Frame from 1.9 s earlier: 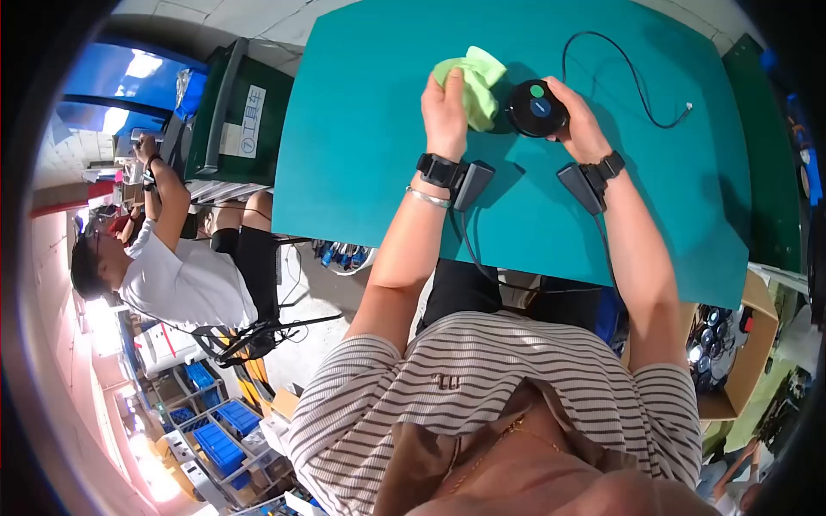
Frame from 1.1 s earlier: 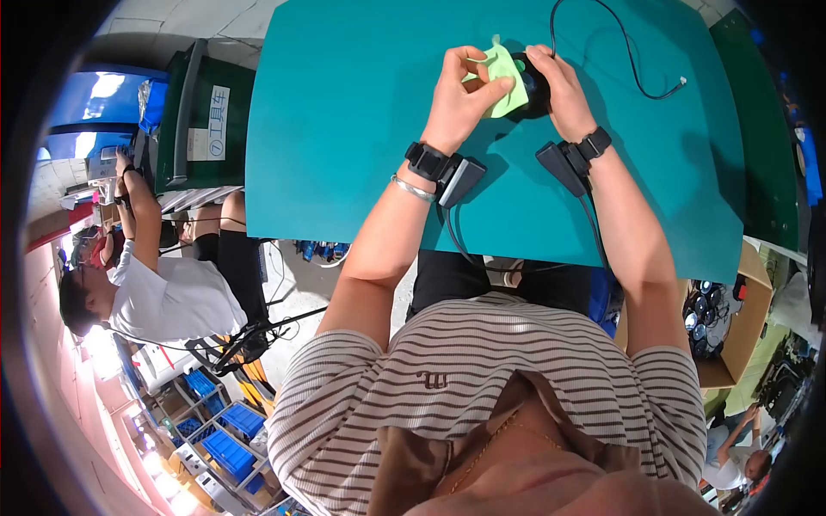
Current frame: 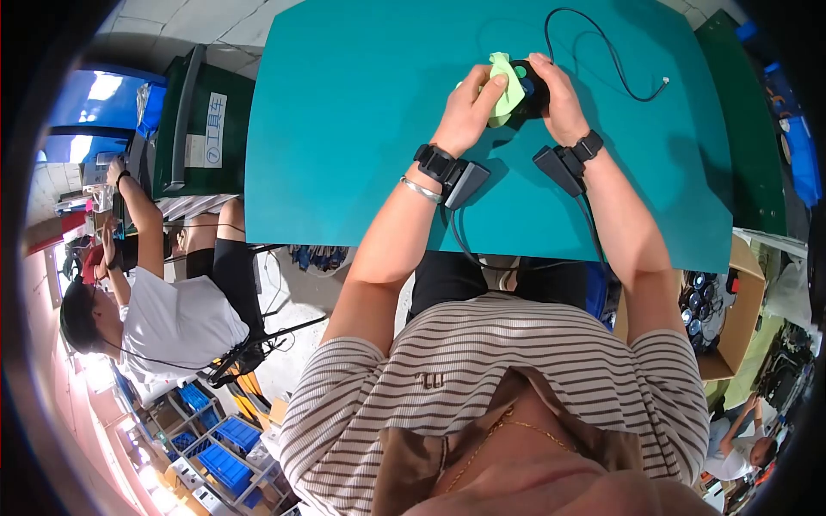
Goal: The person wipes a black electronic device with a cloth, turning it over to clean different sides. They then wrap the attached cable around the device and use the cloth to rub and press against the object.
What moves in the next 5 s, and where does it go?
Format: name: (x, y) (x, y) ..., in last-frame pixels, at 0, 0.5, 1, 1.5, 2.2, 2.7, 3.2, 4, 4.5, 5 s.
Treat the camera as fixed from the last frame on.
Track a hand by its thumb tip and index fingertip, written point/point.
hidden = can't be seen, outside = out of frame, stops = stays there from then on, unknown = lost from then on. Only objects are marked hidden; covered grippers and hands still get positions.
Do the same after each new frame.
light green cloth: (506, 88) (477, 76) (479, 106) (484, 105) (479, 62) (479, 36) (487, 52) (482, 56) stops
round black device with cable: (529, 90) (506, 80) (494, 78) (499, 73) (500, 71) (514, 54) (508, 64) (496, 77) (502, 86) (490, 80)
left hand: (502, 78)/(500, 77) (465, 62)/(488, 73) (457, 65)/(489, 63) (465, 63)/(496, 67) (467, 61)/(489, 66) (471, 58)/(485, 47) (493, 68)/(500, 47) (486, 67)/(486, 55) (491, 71)/(489, 54) (482, 65)/(488, 53)
right hand: (543, 57)/(520, 62) (503, 91)/(506, 64) (498, 101)/(497, 57) (506, 80)/(500, 60) (493, 91)/(511, 56) (498, 78)/(525, 46) (491, 95)/(517, 53) (484, 104)/(506, 58) (502, 78)/(505, 67) (484, 110)/(501, 61)

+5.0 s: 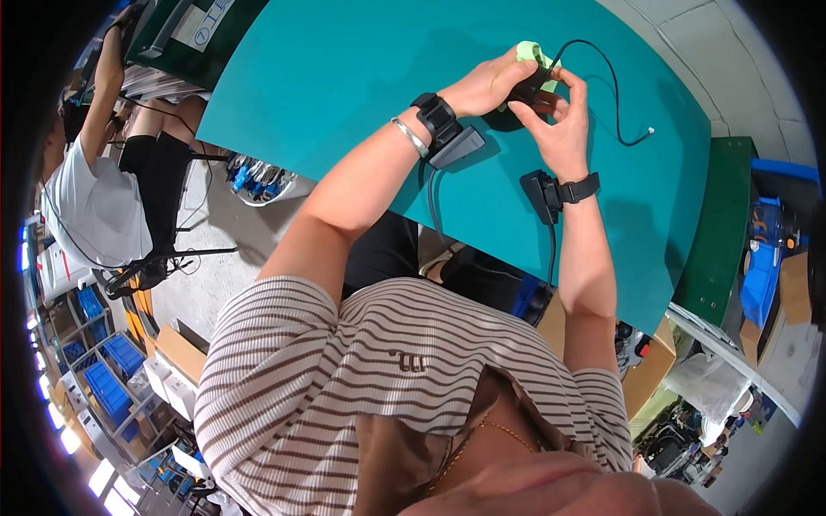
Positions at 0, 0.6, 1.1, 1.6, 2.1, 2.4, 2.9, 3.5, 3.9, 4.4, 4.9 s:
light green cloth: (530, 55) (530, 56) (522, 73) (539, 65) (535, 72) (537, 64) (531, 62) (533, 66) (511, 74) (527, 63) (539, 64)
round black device with cable: (532, 83) (541, 81) (554, 74) (548, 76) (543, 83) (539, 89) (540, 81) (530, 85) (526, 84) (554, 77) (551, 70)
left hand: (534, 66)/(538, 59) (534, 61)/(543, 61) (514, 50)/(522, 51) (531, 67)/(539, 48) (534, 62)/(540, 66) (539, 73)/(541, 64) (532, 68)/(535, 67) (527, 59)/(540, 63) (517, 55)/(520, 65) (517, 47)/(544, 43) (539, 71)/(550, 47)
right hand: (512, 105)/(550, 72) (539, 89)/(563, 70) (541, 88)/(584, 70) (529, 97)/(565, 67) (519, 99)/(553, 68) (536, 89)/(555, 72) (526, 92)/(550, 73) (519, 96)/(547, 74) (518, 100)/(550, 71) (546, 88)/(579, 72) (534, 90)/(566, 69)

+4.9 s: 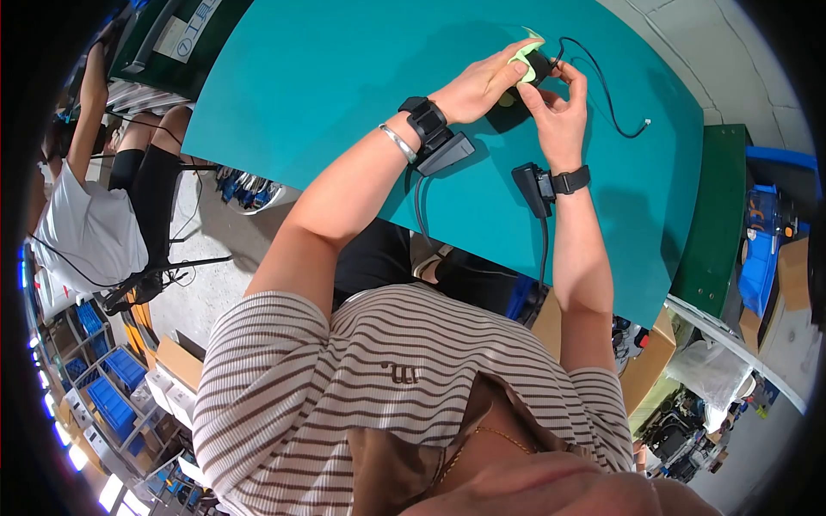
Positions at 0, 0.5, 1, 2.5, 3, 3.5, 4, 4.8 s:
light green cloth: (525, 59) (517, 63) (519, 69) (506, 69) (503, 66) (504, 63) (522, 56) (530, 62)
left hand: (525, 67)/(536, 41) (524, 58)/(532, 52) (525, 62)/(528, 60) (506, 39)/(530, 49) (495, 33)/(523, 42) (496, 33)/(519, 31) (521, 55)/(536, 41) (522, 64)/(530, 42)
right hand: (521, 87)/(554, 64) (504, 96)/(543, 61) (518, 89)/(544, 65) (556, 76)/(555, 67) (593, 79)/(546, 61) (545, 75)/(566, 60) (522, 83)/(571, 59) (518, 89)/(563, 59)

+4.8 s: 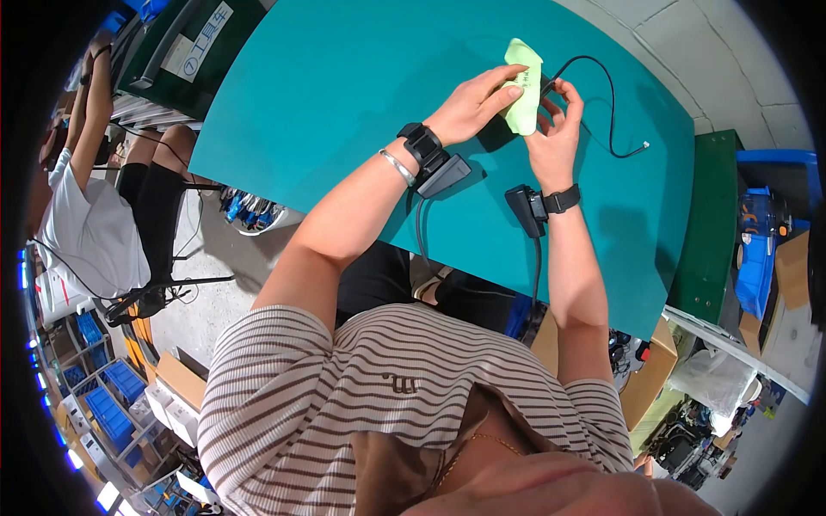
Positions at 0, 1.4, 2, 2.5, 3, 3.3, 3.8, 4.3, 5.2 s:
light green cloth: (523, 86) (508, 104) (503, 103) (496, 101) (502, 103) (500, 100) (493, 104) (492, 108) (503, 110)
round black device with cable: (541, 94) (524, 98) (517, 98) (514, 105) (520, 101) (515, 104) (509, 109) (510, 111) (520, 116)
left hand: (515, 89)/(523, 66) (518, 96)/(513, 72) (507, 84)/(510, 78) (516, 89)/(512, 77) (520, 92)/(516, 81) (516, 84)/(515, 79) (513, 87)/(515, 81) (516, 99)/(512, 80) (525, 108)/(519, 81)
right hand: (512, 113)/(554, 82) (517, 112)/(525, 83) (501, 124)/(526, 79) (502, 119)/(525, 80) (507, 113)/(525, 87) (508, 123)/(532, 84) (505, 126)/(528, 89) (515, 119)/(522, 94) (522, 121)/(526, 96)

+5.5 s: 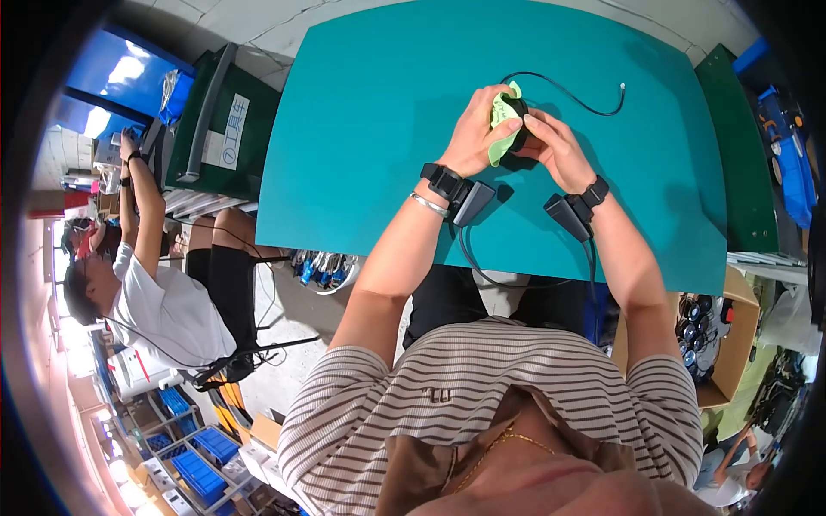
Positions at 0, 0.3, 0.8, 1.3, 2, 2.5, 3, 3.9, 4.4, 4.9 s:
light green cloth: (505, 124) (508, 124) (492, 117) (497, 121) (491, 124) (508, 119) (489, 110) (479, 110) (501, 108) (498, 108)
round black device with cable: (519, 125) (520, 127) (510, 118) (512, 120) (511, 123) (525, 112) (518, 108) (563, 87) (551, 98) (556, 106)
left hand: (521, 121)/(509, 95) (529, 130)/(515, 97) (502, 97)/(513, 92) (511, 104)/(509, 92) (504, 99)/(514, 97) (528, 115)/(512, 84) (482, 86)/(500, 93) (461, 81)/(486, 79) (501, 89)/(514, 81) (498, 86)/(517, 83)
right hand: (533, 117)/(513, 110) (535, 110)/(510, 117) (510, 136)/(522, 96) (514, 133)/(523, 95) (509, 146)/(521, 97) (532, 110)/(519, 95) (541, 99)/(511, 101) (592, 90)/(540, 82) (584, 88)/(536, 81) (591, 90)/(535, 82)

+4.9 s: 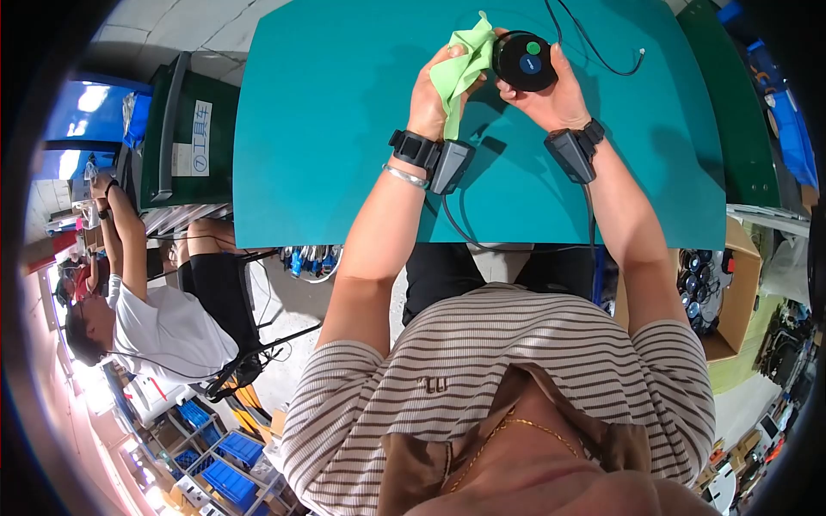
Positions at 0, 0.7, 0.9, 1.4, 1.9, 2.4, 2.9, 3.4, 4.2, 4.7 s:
light green cloth: (461, 71) (487, 50) (477, 65) (469, 91) (437, 77) (415, 66) (412, 64) (448, 96) (475, 114) (470, 99)
round black device with cable: (525, 62) (518, 58) (512, 62) (511, 89) (528, 82) (593, 45) (616, 47) (597, 44) (543, 75) (548, 77)
left hand: (458, 47)/(479, 41) (501, 71)/(497, 42) (490, 60)/(484, 39) (454, 45)/(475, 59) (405, 37)/(424, 37) (379, 40)/(398, 32) (373, 39)/(389, 26) (432, 47)/(455, 60) (489, 75)/(500, 92) (485, 74)/(485, 67)
right hand: (563, 41)/(499, 39) (548, 38)/(503, 33) (543, 40)/(504, 44) (525, 60)/(488, 86) (546, 56)/(502, 71) (615, 40)/(570, 21) (637, 50)/(598, 26) (620, 39)/(575, 23) (562, 48)/(512, 55) (567, 50)/(508, 57)

